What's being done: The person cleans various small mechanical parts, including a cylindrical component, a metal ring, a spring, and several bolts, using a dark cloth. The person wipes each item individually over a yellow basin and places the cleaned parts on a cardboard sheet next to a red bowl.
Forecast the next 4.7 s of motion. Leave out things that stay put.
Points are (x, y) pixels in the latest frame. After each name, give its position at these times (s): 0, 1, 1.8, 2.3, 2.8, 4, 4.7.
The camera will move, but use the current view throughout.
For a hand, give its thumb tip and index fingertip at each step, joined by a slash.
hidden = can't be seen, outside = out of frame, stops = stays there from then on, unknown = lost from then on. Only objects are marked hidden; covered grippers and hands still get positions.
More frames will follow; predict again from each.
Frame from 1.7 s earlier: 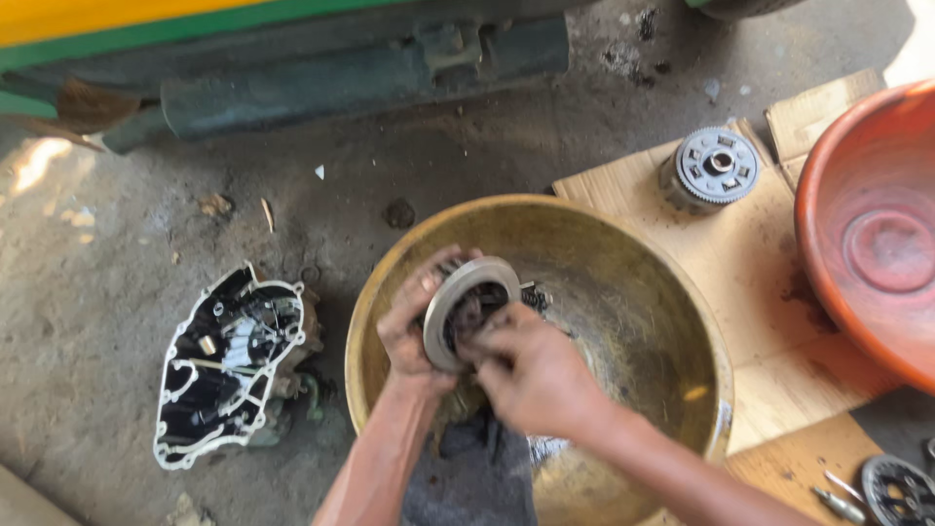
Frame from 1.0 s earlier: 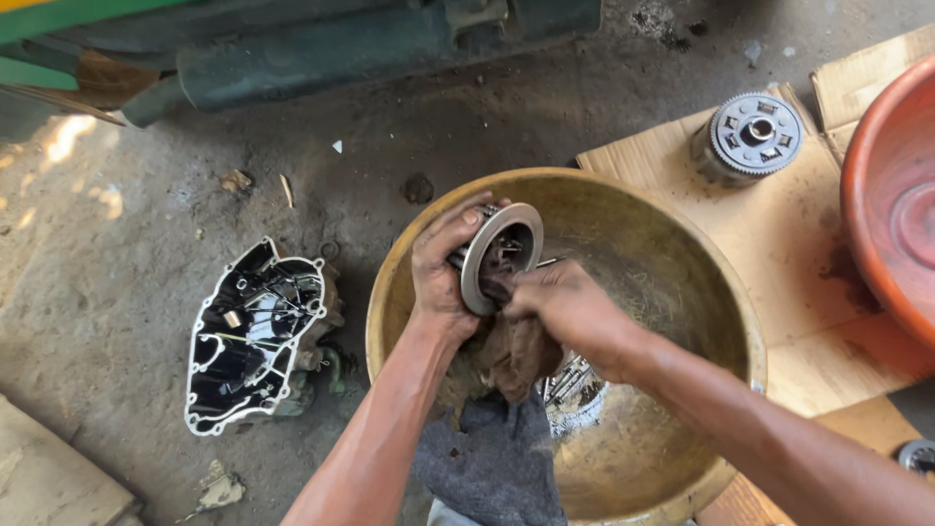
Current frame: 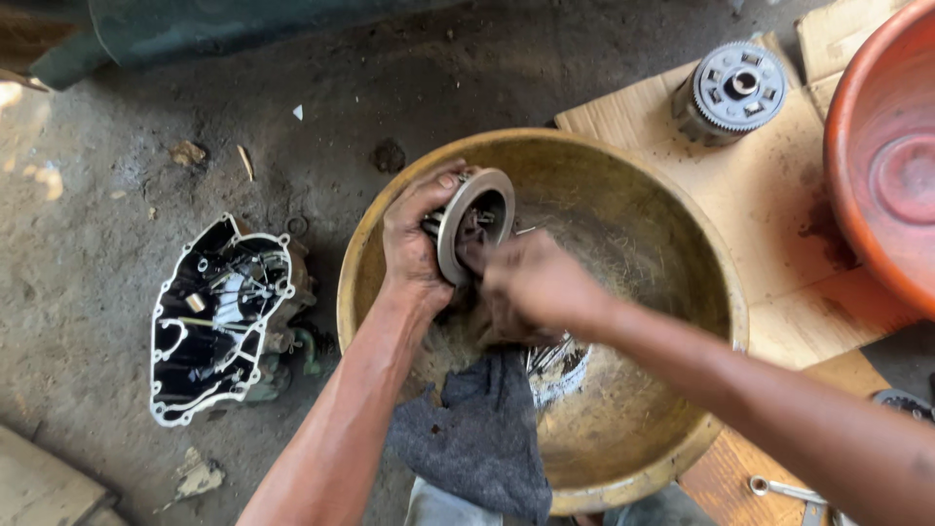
cylindrical metal clutch hub: (472, 225) (465, 239) (453, 251) (472, 243) (459, 244) (480, 230) (473, 247)
dark brown cloth: (504, 310) (482, 264) (547, 303) (473, 288) (525, 268) (482, 316) (514, 293)
left hand: (443, 185)/(458, 165) (412, 198)/(462, 172) (404, 218)/(452, 178) (424, 210)/(460, 186) (400, 211)/(454, 177) (422, 198)/(476, 206) (442, 195)/(481, 204)
right hand: (483, 268)/(470, 284) (496, 292)/(483, 262) (553, 266)/(530, 273) (455, 314)/(471, 283) (491, 288)/(525, 292) (459, 249)/(460, 255) (505, 240)/(485, 222)

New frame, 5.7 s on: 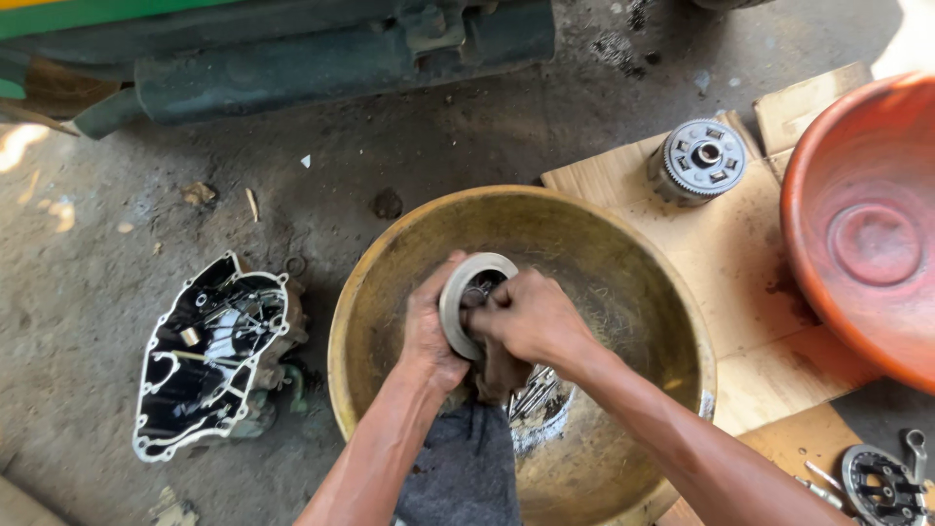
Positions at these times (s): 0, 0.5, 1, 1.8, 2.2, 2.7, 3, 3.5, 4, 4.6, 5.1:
cylindrical metal clutch hub: (478, 301) (479, 299) (474, 305) (457, 285) (557, 251) (728, 227) (756, 149) (736, 127) (742, 135) stops
dark brown cloth: (500, 358) (487, 310) (484, 307) (526, 353) (537, 349) (556, 334) (521, 317) (512, 311) (488, 283) (476, 297) (496, 327)
left hand: (456, 253)/(480, 257) (449, 254)/(483, 263) (445, 258)/(473, 270) (412, 246)/(450, 255) (491, 236)/(492, 232) (518, 319)/(517, 318) (496, 270)/(498, 278) (484, 264)/(488, 272) (441, 226)/(463, 228) (465, 270)/(472, 307) (468, 344)/(491, 326)
right hand: (476, 319)/(495, 335) (475, 309)/(478, 279) (505, 313)/(493, 306) (533, 371)/(540, 265) (542, 301)/(577, 185) (690, 236)/(745, 233) (705, 177)/(767, 138) (734, 171)/(727, 162) (547, 301)/(536, 231) (541, 218)/(533, 179) (556, 197)/(565, 198)

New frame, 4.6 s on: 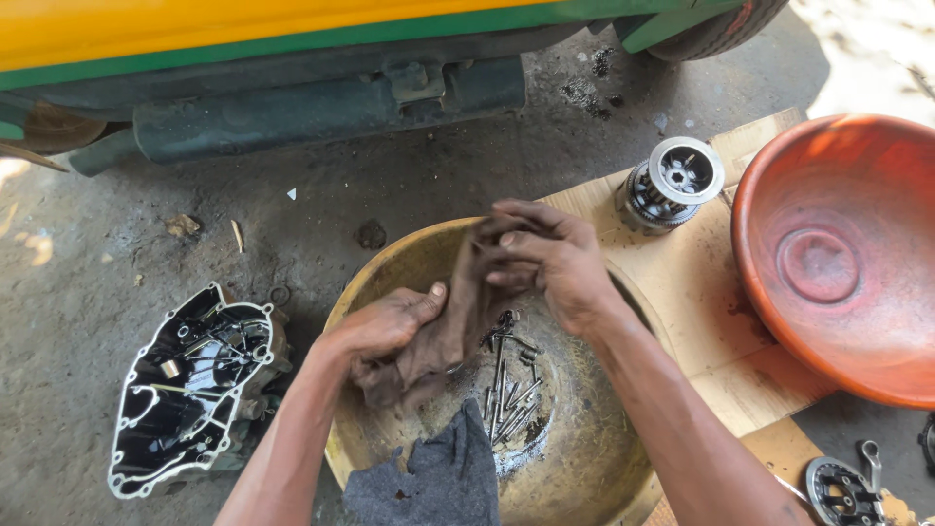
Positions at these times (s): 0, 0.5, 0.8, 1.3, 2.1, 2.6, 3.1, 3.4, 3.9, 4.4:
dark brown cloth: (453, 321) (473, 350) (388, 349) (405, 348) (448, 330) (481, 329) (476, 320) (469, 320) (478, 312) (480, 308)
small lobed metal ring plate: hidden hidden hidden hidden (470, 318) (473, 321) (476, 324) (477, 318) (479, 309) (481, 300)
left hand: (443, 297)/(450, 332) (447, 369)/(470, 351) (426, 362)/(464, 327) (399, 298)/(429, 282) (416, 293)/(461, 290) (441, 313)/(448, 304) (436, 316)/(458, 303) (461, 341)/(445, 304) (461, 326)/(472, 305) (468, 297)/(483, 292)
right hand: (511, 247)/(503, 211) (525, 227)/(534, 229) (503, 272)/(507, 254) (499, 338)/(502, 333) (531, 292)/(521, 263) (517, 281)/(498, 288) (545, 276)/(516, 284) (488, 312)/(494, 306) (490, 305)/(485, 279) (491, 287)/(475, 275)

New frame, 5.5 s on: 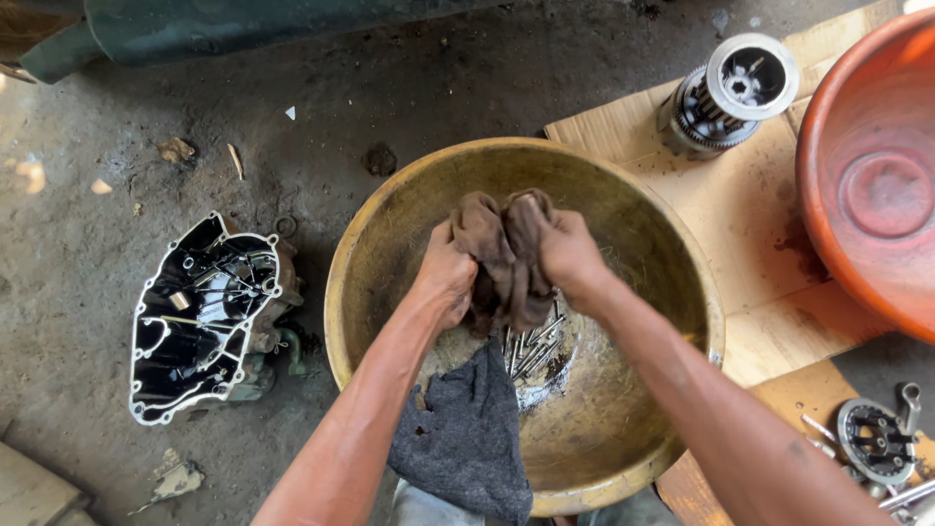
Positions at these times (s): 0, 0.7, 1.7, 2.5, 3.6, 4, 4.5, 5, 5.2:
dark brown cloth: (505, 260) (512, 264) (502, 244) (507, 250) (499, 251) (503, 258) (512, 254) (494, 244) (498, 250)
small lobed metal ring plate: hidden (515, 221) (509, 251) hidden hidden hidden (493, 254) hidden hidden
left hand: (494, 247)/(498, 222) (515, 267)/(513, 251) (494, 266)/(497, 243) (479, 246)/(495, 248) (492, 238)/(512, 234) (486, 234)/(505, 228) (464, 227)/(492, 223) (454, 225)/(498, 225) (479, 243)/(505, 232)
right hand: (529, 208)/(510, 231) (540, 223)/(517, 233) (531, 224)/(523, 222) (517, 226)/(511, 221) (517, 244)/(500, 244) (514, 233)/(500, 220) (547, 231)/(534, 213) (501, 253)/(511, 238) (523, 246)/(518, 222)

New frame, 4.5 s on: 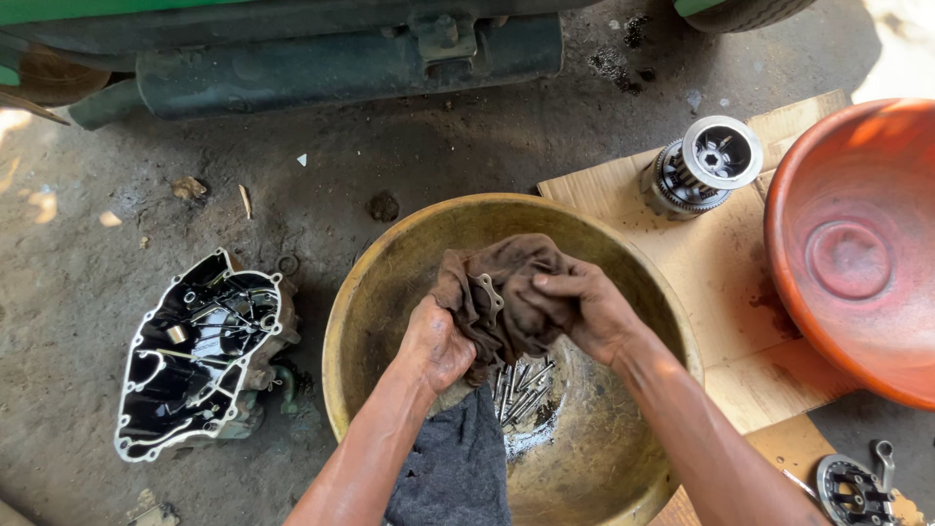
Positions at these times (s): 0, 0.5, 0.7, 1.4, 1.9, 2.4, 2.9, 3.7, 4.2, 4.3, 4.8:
dark brown cloth: (504, 297) (487, 287) (491, 293) (498, 303) (523, 317) (484, 346) (484, 341) (487, 332) (502, 338) (509, 341) (476, 365)
small lobed metal ring plate: (486, 297) hidden hidden hidden (510, 299) hidden hidden (474, 265) (477, 281) (477, 284) (479, 299)
left hand: (460, 271)/(485, 268) (452, 269)/(491, 270) (474, 286)/(497, 276) (486, 291)/(507, 285) (489, 273)/(518, 274) (467, 337)/(468, 317) (446, 305)/(463, 294) (444, 289)/(459, 274) (482, 301)/(493, 296) (487, 309)/(503, 296) (450, 300)/(459, 287)
right hand: (536, 276)/(524, 260) (494, 295)/(503, 282) (514, 289)/(509, 267) (486, 319)/(496, 290) (539, 257)/(520, 252) (493, 325)/(468, 296) (489, 307)/(469, 310) (502, 319)/(489, 304) (509, 308)/(493, 304) (515, 297)/(495, 294) (541, 310)/(545, 293)

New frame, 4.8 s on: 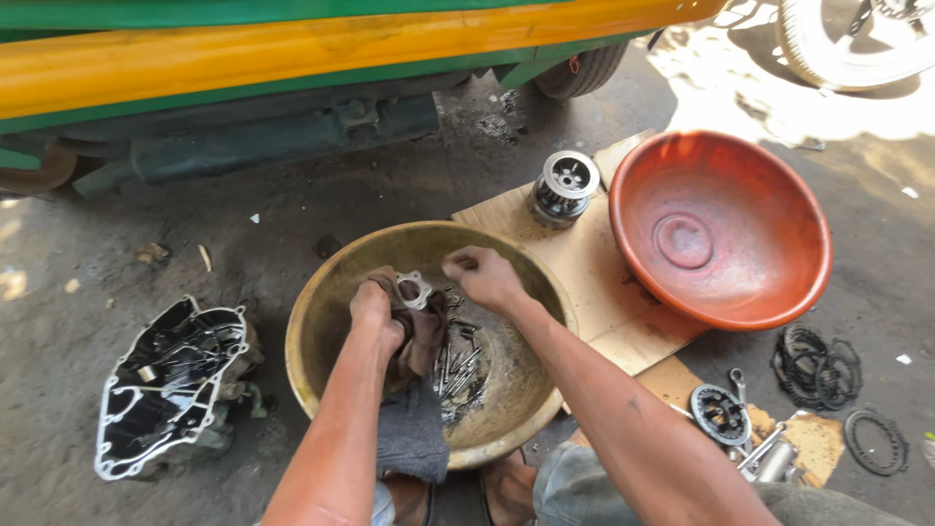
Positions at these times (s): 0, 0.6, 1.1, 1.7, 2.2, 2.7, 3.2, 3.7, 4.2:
dark brown cloth: (412, 324) (385, 294) (347, 285) (305, 279) (361, 265) (429, 302) (412, 313) (437, 279) (428, 286)
small lobed metal ring plate: (413, 289) (549, 228) (568, 247) stops
thin large metal ring: (376, 325) (376, 325) (376, 325) (390, 307) (447, 273) (432, 288) (431, 297) hidden hidden
left hand: (388, 277)/(393, 268) (344, 243)/(376, 240) (294, 255)/(328, 240) (246, 263)/(280, 240) (360, 250)/(378, 250) (408, 256)/(415, 252) (395, 256)/(410, 256) (404, 255)/(414, 252) (415, 258)/(427, 261)
right hand: (449, 268)/(453, 262) (559, 237)/(539, 243) (468, 296)/(463, 288) (408, 314)/(419, 306) (474, 254)/(469, 251) (431, 248)/(428, 237) (452, 295)/(443, 297) (448, 226)/(448, 232) (429, 244)/(448, 257)

